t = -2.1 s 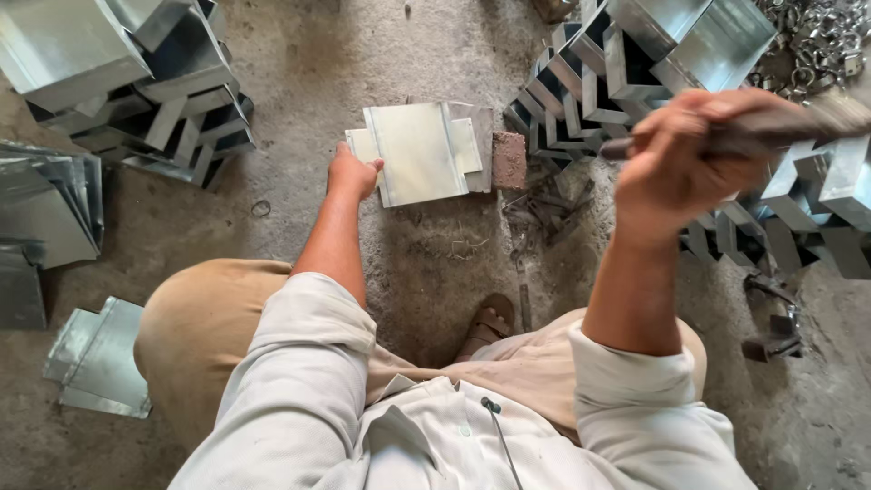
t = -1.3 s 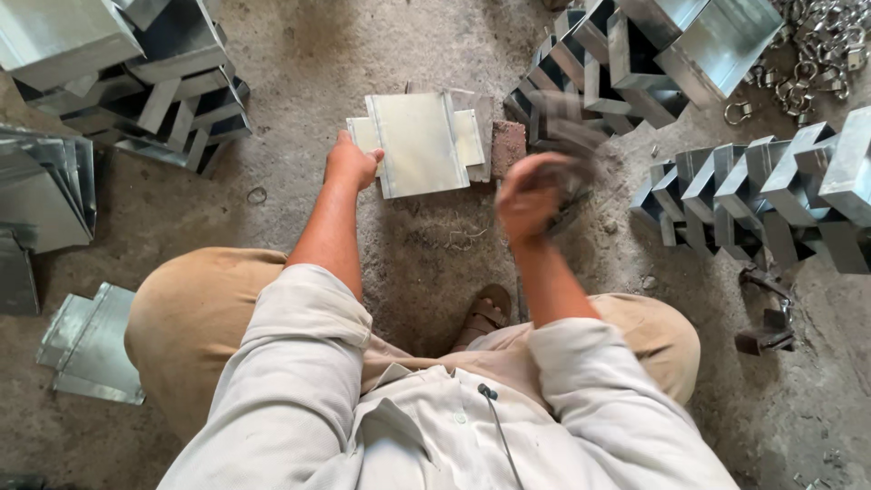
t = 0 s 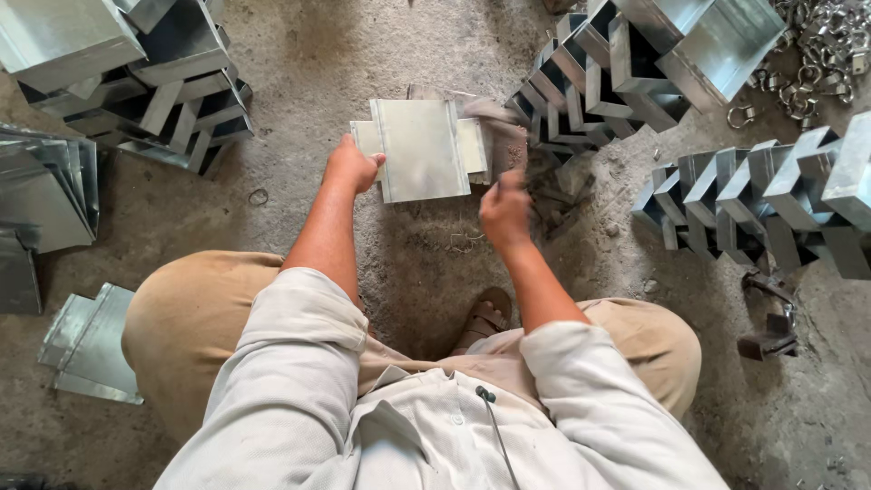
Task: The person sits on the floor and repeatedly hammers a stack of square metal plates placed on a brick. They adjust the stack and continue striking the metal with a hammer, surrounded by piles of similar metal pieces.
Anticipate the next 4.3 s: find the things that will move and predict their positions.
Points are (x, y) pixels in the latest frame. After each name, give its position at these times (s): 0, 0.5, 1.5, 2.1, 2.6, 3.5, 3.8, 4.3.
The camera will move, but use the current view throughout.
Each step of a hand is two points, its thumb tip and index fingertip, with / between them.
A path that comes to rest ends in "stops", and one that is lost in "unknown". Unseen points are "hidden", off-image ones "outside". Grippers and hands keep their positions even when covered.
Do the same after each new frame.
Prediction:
hammer: (501, 147) (721, 223) (661, 69) (691, 85) (547, 70) (634, 159) (516, 108) (483, 144)
notched metal sheet: (419, 150) (419, 157) (418, 161) (416, 163) (416, 162) (424, 171) (423, 172) (420, 178)
left hand: (381, 157)/(353, 144) (382, 165)/(357, 153) (380, 169)/(354, 157) (378, 171)/(359, 158) (377, 177)/(356, 166) (385, 181)/(369, 171) stops
right hand: (500, 175)/(504, 170) (592, 139)/(604, 135) (593, 115)/(601, 115) (597, 117)/(611, 120) (525, 142)/(536, 132) (549, 141)/(554, 141) (512, 162)/(524, 147) (496, 178)/(504, 164)

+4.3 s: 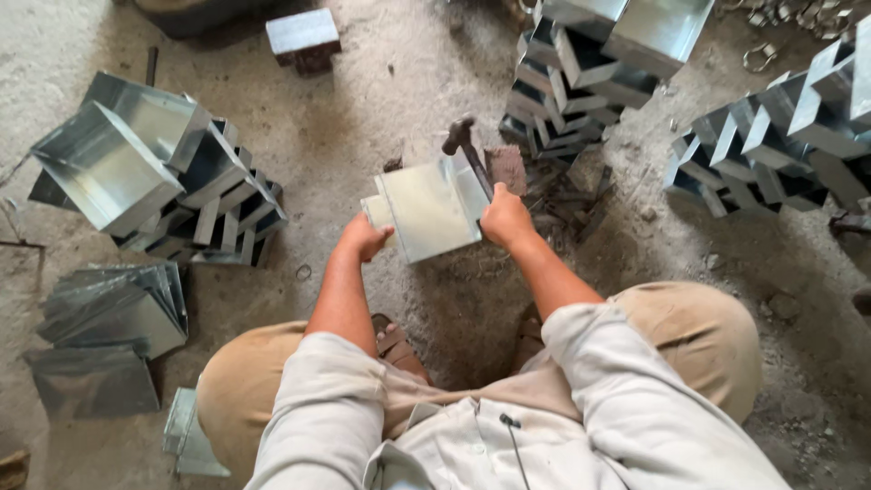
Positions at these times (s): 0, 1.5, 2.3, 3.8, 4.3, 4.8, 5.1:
hammer: (475, 163) (480, 136) (454, 150) (486, 186) (486, 175) (494, 158) (485, 164)
notched metal sheet: (427, 210) (421, 191) (405, 175) (394, 169) (394, 162) stops
left hand: (394, 226)/(378, 218) (383, 209)/(364, 205) (376, 200)/(352, 202) (358, 183)/(344, 182) (359, 176)/(345, 174) stops
right hand: (496, 191)/(500, 176) (496, 180)/(502, 170) (483, 192)/(486, 179) (510, 221)/(512, 209) (512, 211)/(517, 201) (509, 200)/(514, 189) (507, 204)/(514, 185)

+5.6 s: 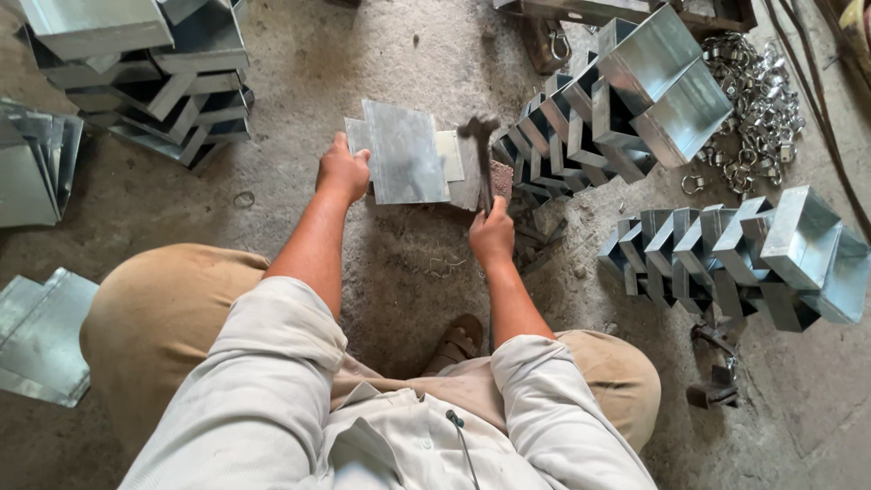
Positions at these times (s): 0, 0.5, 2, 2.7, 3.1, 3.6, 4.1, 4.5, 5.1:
hammer: (483, 163) (494, 140) (614, 165) (477, 180) (557, 187) (626, 185) (612, 142) (501, 151) (511, 140)
left hand: (365, 150)/(348, 139) (370, 156)/(354, 146) (391, 171)/(343, 159) (366, 170)/(334, 152) (367, 171)/(345, 149) (367, 173)/(346, 151) (368, 176)/(348, 152) (368, 177)/(348, 153) (371, 182)/(353, 159)
right hand: (484, 209)/(491, 199) (481, 192)/(490, 185) (609, 178)/(583, 194) (479, 188)/(486, 191) (504, 187)/(508, 188) (583, 199)/(565, 179) (579, 173)/(556, 165) (497, 168)/(492, 180) (512, 170)/(500, 181)

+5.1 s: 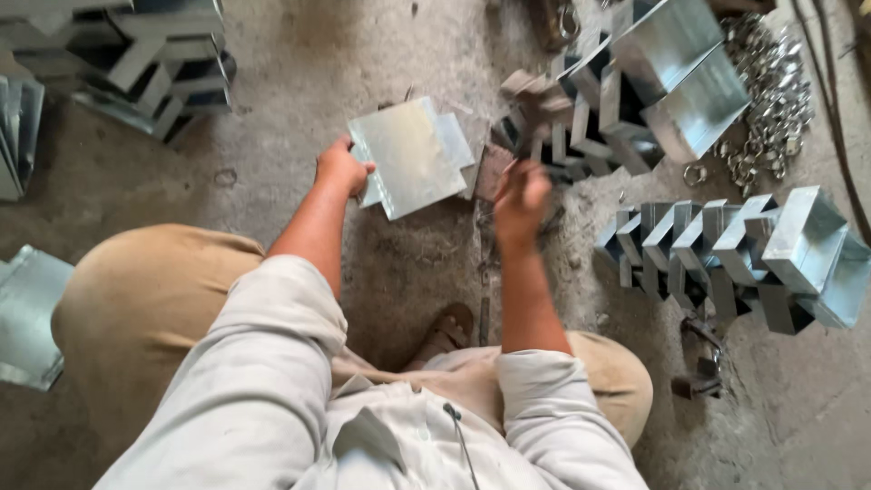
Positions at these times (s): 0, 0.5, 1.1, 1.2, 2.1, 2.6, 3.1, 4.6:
hammer: (525, 139) (492, 167) (501, 159) (524, 132) (519, 170) (592, 177) (611, 148) (494, 167)
notched metal sheet: (408, 157) (414, 164) (413, 169) (414, 169) (416, 176) stops
right hand: (524, 171)/(509, 181) (495, 183)/(489, 195) (500, 173)/(491, 193) (529, 163)/(516, 178) (491, 186)/(489, 192) (548, 180)/(531, 174) (552, 167)/(540, 164) (482, 206)/(490, 206)

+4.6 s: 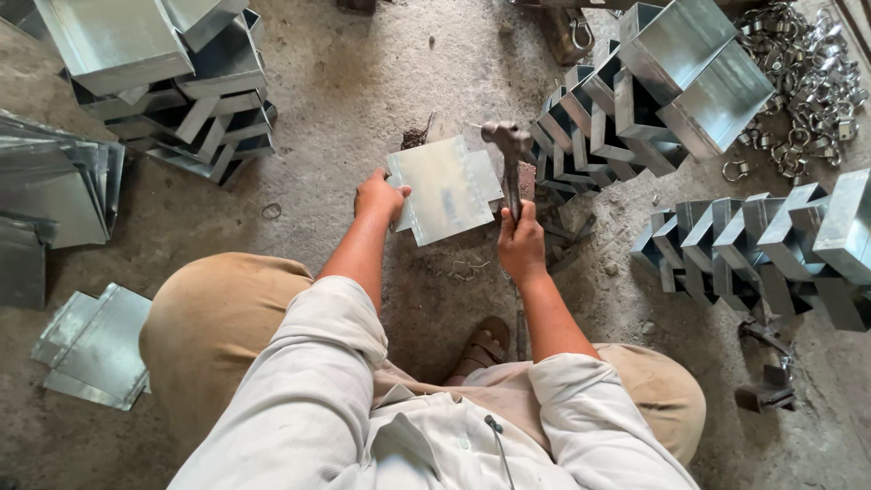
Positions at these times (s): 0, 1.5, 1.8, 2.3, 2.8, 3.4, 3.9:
hammer: (512, 174) (542, 157) (536, 161) (501, 182) (499, 186) (537, 213) (467, 205)
notched metal sheet: (442, 189) (452, 159) (444, 150) (447, 153) (443, 147) (451, 149) (451, 151)
left hand: (407, 190)/(385, 174) (419, 167)/(400, 160) (419, 170)/(399, 169) (420, 167)/(402, 165) stops
right hand: (503, 213)/(511, 213) (527, 199)/(533, 209) (526, 199)/(533, 204) (503, 223)/(509, 225) (498, 230)/(507, 231) (501, 221)/(503, 223) (472, 232)/(482, 230)

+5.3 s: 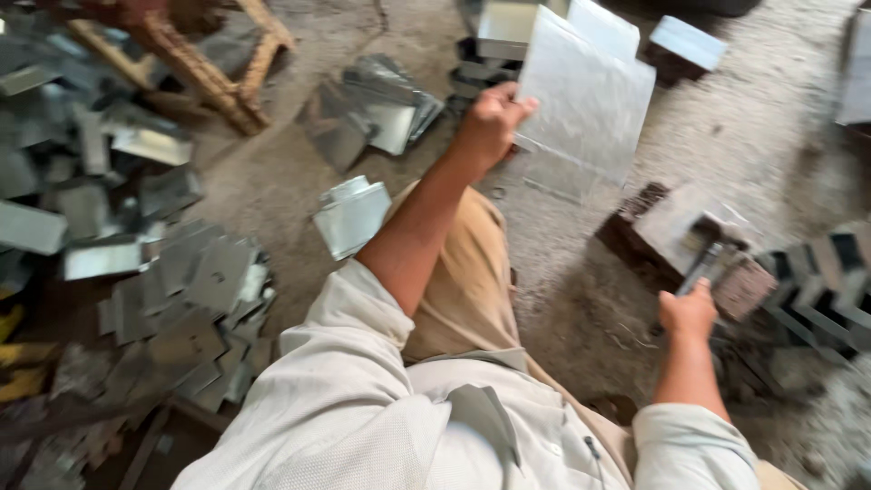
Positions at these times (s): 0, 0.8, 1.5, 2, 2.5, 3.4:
hammer: (701, 265) (685, 222) stops
notched metal sheet: (582, 102) (354, 217) (362, 198) (354, 204) (362, 208) (370, 167)
small stack of notched metal sheets: (352, 218) (352, 218) (352, 218) (352, 218) (351, 215) (367, 168)
left hand: (529, 98)/(532, 106) (342, 280)/(332, 281) (375, 231)/(357, 256) (374, 231)/(353, 264) (352, 236)/(337, 263) (385, 180)/(371, 173)
right hand: (663, 289)/(699, 279) (669, 287)/(697, 279) (665, 288)/(682, 281) (656, 271)/(671, 263) (661, 264)/(674, 255) (648, 260)/(660, 253)

